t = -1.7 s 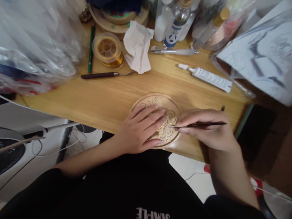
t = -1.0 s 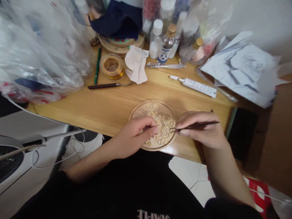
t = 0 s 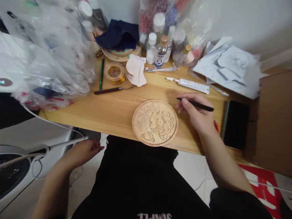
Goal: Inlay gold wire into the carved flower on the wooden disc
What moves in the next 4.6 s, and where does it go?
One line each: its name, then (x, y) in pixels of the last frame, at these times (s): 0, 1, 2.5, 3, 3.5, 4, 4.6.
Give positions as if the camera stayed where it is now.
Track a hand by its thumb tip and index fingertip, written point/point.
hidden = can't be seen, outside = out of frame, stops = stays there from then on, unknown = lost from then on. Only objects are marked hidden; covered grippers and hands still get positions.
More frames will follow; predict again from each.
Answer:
black tweezers: (196, 104) (175, 116) (189, 122) (189, 126) stops
left hand: (106, 141)/(101, 147) (156, 142)/(158, 118) (157, 144)/(158, 119) (156, 138)/(158, 117) (154, 138)/(158, 118) stops
right hand: (181, 99)/(178, 98) (171, 117)/(162, 112) (182, 116)/(177, 108) (181, 119)/(181, 110) (182, 119)/(182, 110) (181, 119)/(180, 111) (182, 120)/(180, 114)

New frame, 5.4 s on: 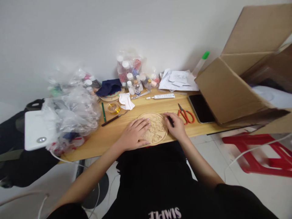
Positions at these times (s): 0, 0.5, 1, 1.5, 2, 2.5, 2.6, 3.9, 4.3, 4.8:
black tweezers: (170, 120) (169, 119) (169, 118) (170, 119) (170, 119) (171, 120) (171, 120) (170, 120) (170, 120) (175, 114)
left hand: (150, 142)/(151, 125) (151, 144)/(151, 125) (153, 142)/(151, 124) (153, 143)/(151, 124) (154, 140)/(151, 124) (140, 117)/(141, 107) (142, 119)/(143, 110) (148, 117)/(150, 114) (143, 114)/(150, 117) (145, 99)/(140, 94)
right hand: (165, 118)/(162, 115) (165, 117)/(161, 113) (164, 118)/(161, 113) (165, 118)/(162, 113) (166, 117)/(162, 114) (166, 117)/(163, 114) (166, 117)/(162, 114) (166, 118)/(163, 116) (166, 118)/(162, 116) (167, 110)/(164, 107)

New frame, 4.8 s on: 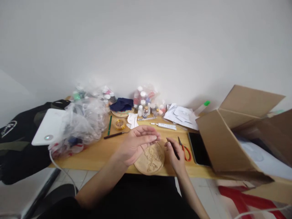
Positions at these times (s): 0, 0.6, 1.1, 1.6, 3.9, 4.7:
black tweezers: (174, 149) (175, 111) (171, 107) (171, 108) (173, 109) (173, 110)
left hand: (157, 137)/(153, 130) (158, 95)/(153, 93) (157, 97)/(153, 94) (157, 97)/(153, 93) (158, 97)/(153, 93) (160, 100)/(155, 96)
right hand: (168, 143)/(166, 139) (163, 112)/(167, 98) (161, 107)/(163, 96) (160, 109)/(161, 97) (163, 112)/(165, 102) (163, 111)/(163, 102)

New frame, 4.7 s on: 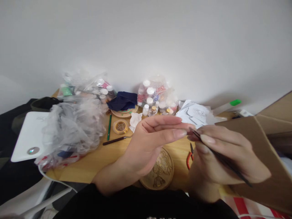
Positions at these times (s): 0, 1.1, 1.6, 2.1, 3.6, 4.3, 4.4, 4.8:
right hand: (189, 140)/(198, 136) (190, 141)/(191, 139) (190, 143)/(195, 139) unknown

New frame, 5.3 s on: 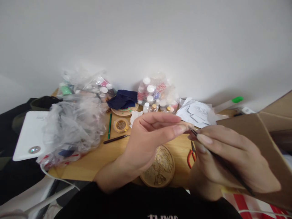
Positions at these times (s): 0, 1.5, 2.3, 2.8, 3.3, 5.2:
black tweezers: (221, 160) (231, 161) (223, 158) (223, 156) (231, 160) (230, 158)
left hand: (192, 129)/(179, 120) (193, 127)/(180, 118) (191, 127)/(178, 120) (193, 127)/(178, 120) (193, 125)/(178, 119) (197, 124)/(188, 120)
right hand: (193, 146)/(190, 139) (197, 148)/(197, 144) (190, 141)/(198, 134) (193, 144)/(203, 135) (195, 147)/(205, 138) (194, 141)/(208, 136)

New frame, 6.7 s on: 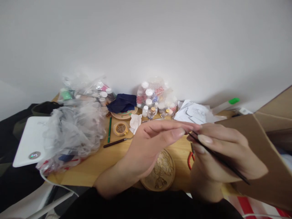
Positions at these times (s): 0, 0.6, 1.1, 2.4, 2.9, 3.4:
black tweezers: (219, 158) (220, 156) (219, 156) outside (235, 173) (208, 172)
left hand: (189, 132)/(196, 129) (185, 130)/(197, 128) (185, 132)/(197, 131) outside unknown
right hand: (189, 144)/(204, 139) (187, 144)/(190, 137) (188, 139)/(189, 138) outside unknown

